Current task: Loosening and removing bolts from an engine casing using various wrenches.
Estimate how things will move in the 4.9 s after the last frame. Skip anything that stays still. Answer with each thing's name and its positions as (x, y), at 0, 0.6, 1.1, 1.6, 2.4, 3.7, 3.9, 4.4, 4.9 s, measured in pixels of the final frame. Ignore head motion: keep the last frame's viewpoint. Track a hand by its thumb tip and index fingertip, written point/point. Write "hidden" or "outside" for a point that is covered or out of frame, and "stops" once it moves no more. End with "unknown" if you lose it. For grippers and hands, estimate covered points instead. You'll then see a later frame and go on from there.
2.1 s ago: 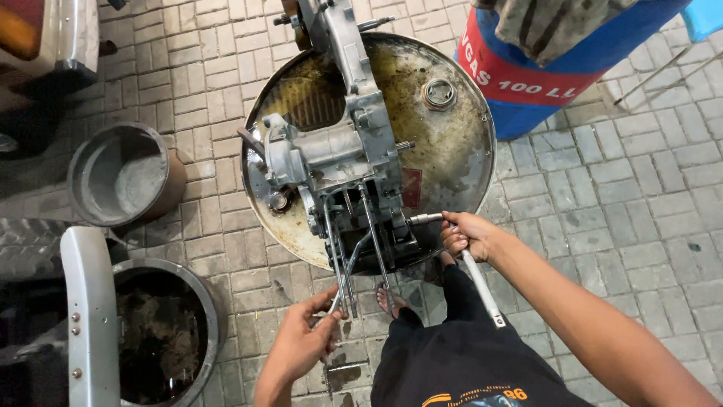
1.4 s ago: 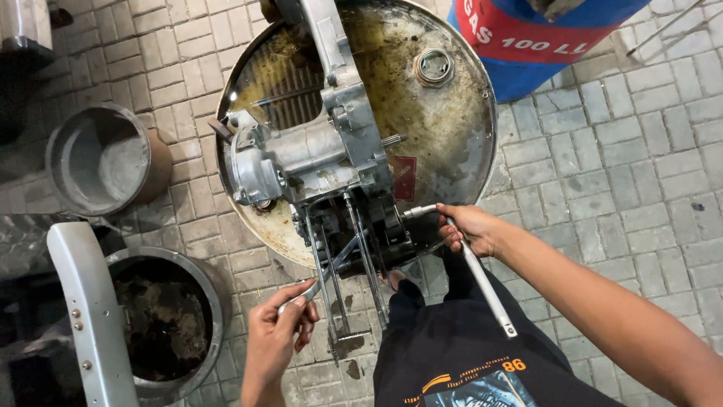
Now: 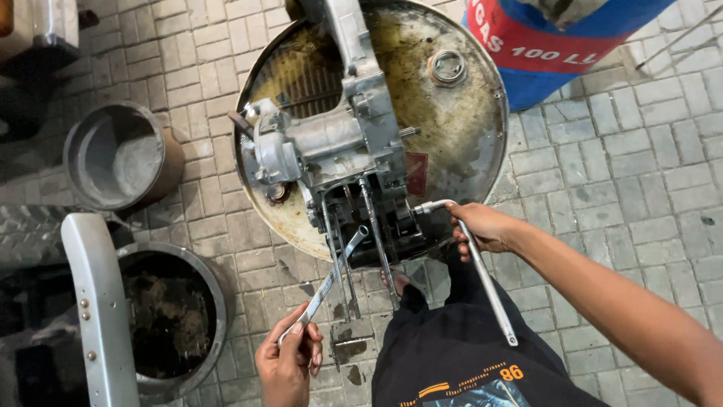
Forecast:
L-shaped socket wrench: (480, 267) (478, 270) (472, 268) (467, 266) (406, 277) hidden hidden hidden (360, 279)
offset ring wrench: (328, 283) (331, 282) (336, 281) (332, 289) (342, 291) (332, 267) (327, 266) (318, 265) (313, 265)
left hand: (300, 325)/(308, 306) (308, 324)/(316, 306) (317, 324)/(322, 303) (318, 325)/(325, 303) (330, 325)/(337, 304) (305, 306)/(316, 289) (300, 300)/(312, 287) (294, 297)/(306, 285) (293, 296)/(307, 281)
right hand: (446, 202)/(455, 222) (444, 205)/(455, 227) (447, 215)/(458, 239) (447, 249)/(459, 231) (435, 266)/(438, 247) (415, 247)/(425, 234) (417, 261)/(423, 235) (399, 260)/(425, 235) (421, 254)/(423, 255)

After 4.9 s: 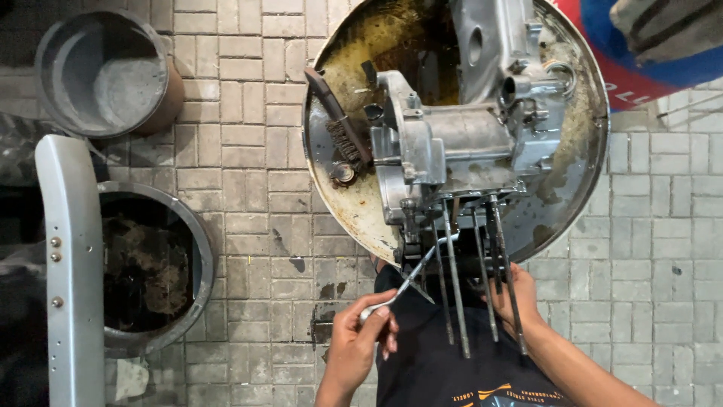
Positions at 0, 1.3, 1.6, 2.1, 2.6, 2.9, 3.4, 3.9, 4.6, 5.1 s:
L-shaped socket wrench: (412, 285) (592, 306) (569, 309) (554, 316) (569, 294) (583, 234) (578, 158) (595, 159) stops
offset ring wrench: (411, 277) (464, 294) (456, 306) (452, 323) (460, 330) (460, 376) (522, 363) (560, 346) (655, 317) (652, 325)
left hand: (388, 309)/(399, 293) (447, 314)/(457, 311) (425, 332)/(432, 323) (431, 358)/(439, 350) (459, 385)/(452, 403) outside outside outside outside/(646, 376) (587, 388)/(593, 373)
right hand: (488, 273)/(491, 274) (604, 235)/(594, 252) (556, 237)/(560, 261) (557, 254)/(544, 272) (597, 232)/(593, 257) (635, 176)/(620, 196) (612, 111)/(600, 133) (611, 155)/(634, 128) (659, 286)/(623, 272) outside/(642, 283)

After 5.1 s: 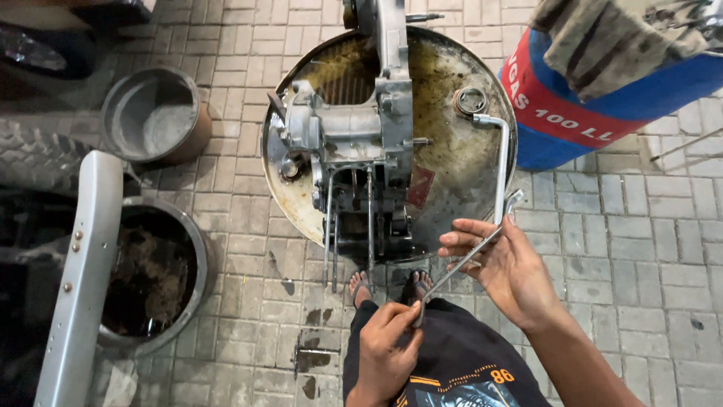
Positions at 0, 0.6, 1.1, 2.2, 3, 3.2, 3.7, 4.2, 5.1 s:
offset ring wrench: (463, 261) (443, 267) (440, 259) (451, 220) (419, 245) (421, 256) (436, 252) (452, 215) (421, 256)
left hand: (419, 322)/(420, 306) (422, 351)/(428, 327) (361, 266)/(374, 236) (376, 234)/(380, 224) (392, 229)/(384, 233) (385, 235)/(379, 235) (388, 239)/(390, 228) (385, 249)/(376, 229) (393, 247)/(381, 230)
right hand: (507, 217)/(455, 226) (445, 233)/(436, 243) (425, 237)/(431, 222) (425, 218)/(423, 218) (397, 258)/(421, 231) (421, 269)/(420, 246) (429, 261)/(429, 252) (444, 227)/(443, 224) (422, 282)/(427, 247)

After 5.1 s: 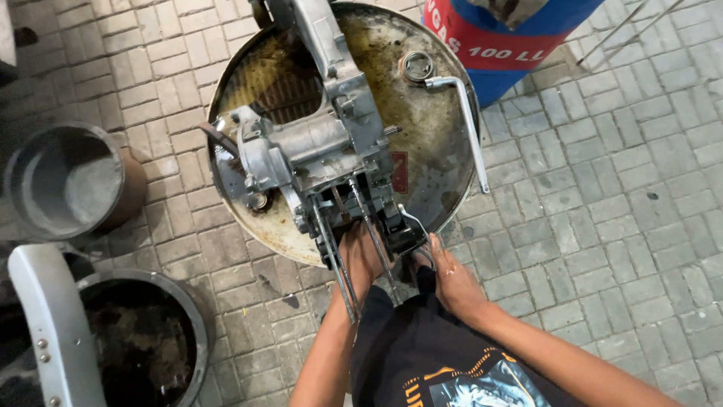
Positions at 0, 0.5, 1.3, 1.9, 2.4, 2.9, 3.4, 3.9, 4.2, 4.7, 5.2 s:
offset ring wrench: (432, 246) (441, 246) (440, 224) (431, 234) (443, 264) (460, 267) (451, 227) (442, 225) (436, 245) (473, 260) (451, 271)
grey metal engine casing: (332, 133) (334, 133) (331, 142) (337, 143) (333, 136) (334, 126) (336, 130) (336, 146) (327, 132) (337, 151) (324, 168)
left hand: (399, 246)/(380, 233) (394, 242)/(384, 247) (390, 244)/(380, 233) (394, 251)/(385, 252) (387, 243)/(382, 242) (389, 248)/(385, 250) (390, 235)/(384, 246) (381, 257)/(380, 259) (385, 262)/(381, 271) (409, 281)/(378, 252) (368, 283)/(371, 279)
right hand: (442, 272)/(435, 235) (450, 270)/(440, 238) (451, 234)/(455, 232) (439, 246)/(443, 252) (459, 297)/(447, 262) (468, 298)/(465, 268) (458, 240)/(456, 237) (450, 248)/(451, 239) (451, 280)/(444, 248) (483, 291)/(476, 264) (450, 305)/(452, 278)

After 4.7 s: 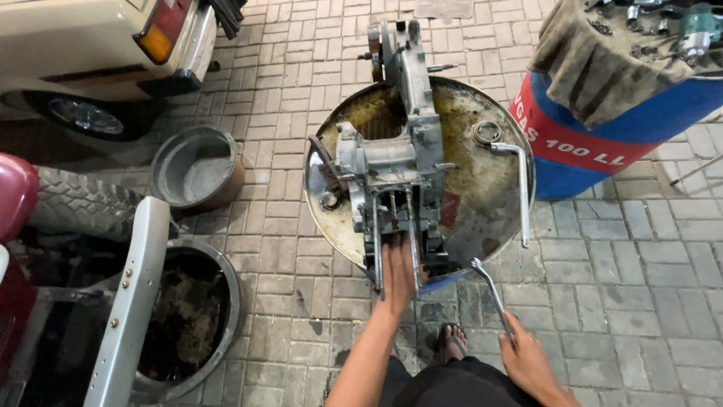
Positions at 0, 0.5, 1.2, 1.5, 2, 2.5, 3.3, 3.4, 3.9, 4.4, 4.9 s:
offset ring wrench: (498, 303) (474, 302) (474, 221) (467, 215) (473, 195) (498, 186) (490, 178) (487, 175) (446, 181) (413, 205) (456, 180)
grey metal engine casing: (402, 154) (397, 157) (403, 161) (404, 159) (397, 156) (412, 157) (402, 156) (399, 154) (381, 147) (359, 157) (362, 157)
left hand: (430, 271)/(411, 239) (396, 249)/(400, 255) (432, 254)/(426, 260) (442, 247)/(437, 256) (448, 247)/(447, 245) (478, 235)/(477, 253) (488, 252)/(479, 228) (485, 247)/(482, 227) (470, 249)/(469, 224) (445, 266)/(447, 247) (451, 259)/(444, 242)
right hand: (502, 335)/(501, 310) (464, 333)/(473, 311) (438, 256)/(464, 260) (446, 247)/(465, 248) (459, 240)/(482, 234) (490, 235)/(508, 227) (490, 231)/(514, 225) (487, 230)/(512, 224) (461, 232)/(488, 227) (433, 247)/(460, 241) (458, 220)/(473, 230)

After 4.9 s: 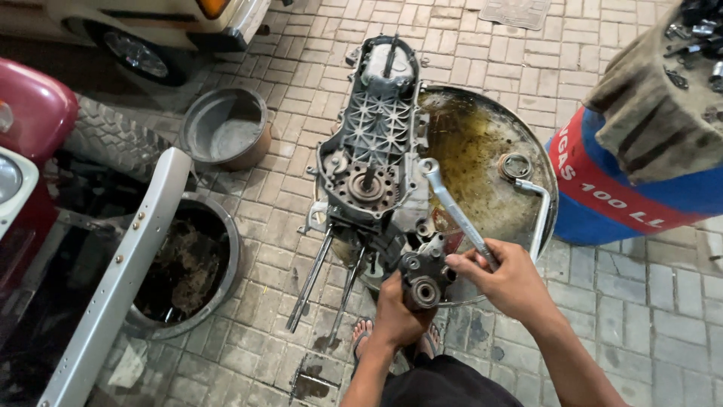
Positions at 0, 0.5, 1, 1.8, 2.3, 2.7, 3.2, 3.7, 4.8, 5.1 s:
offset ring wrench: (459, 216) (504, 269) (502, 273) (494, 260) (472, 261) (466, 260) (458, 250) (462, 251) (463, 244) (452, 249)
left hand: (433, 295)/(431, 275) (434, 301)/(427, 284) (434, 300)/(396, 277) (451, 286)/(409, 278) (489, 259)/(460, 269) (461, 253)/(426, 269) (443, 264)/(428, 266) (454, 269)/(442, 266) (459, 256)/(443, 260) (465, 249)/(431, 256)
right hand: (449, 259)/(462, 273) (513, 297)/(516, 326) (521, 293)/(524, 318) (511, 263)/(525, 276) (484, 261)/(502, 268) (489, 257)/(506, 264) (477, 249)/(485, 248) (474, 249)/(492, 250) (473, 240)/(500, 233) (457, 250)/(478, 242)

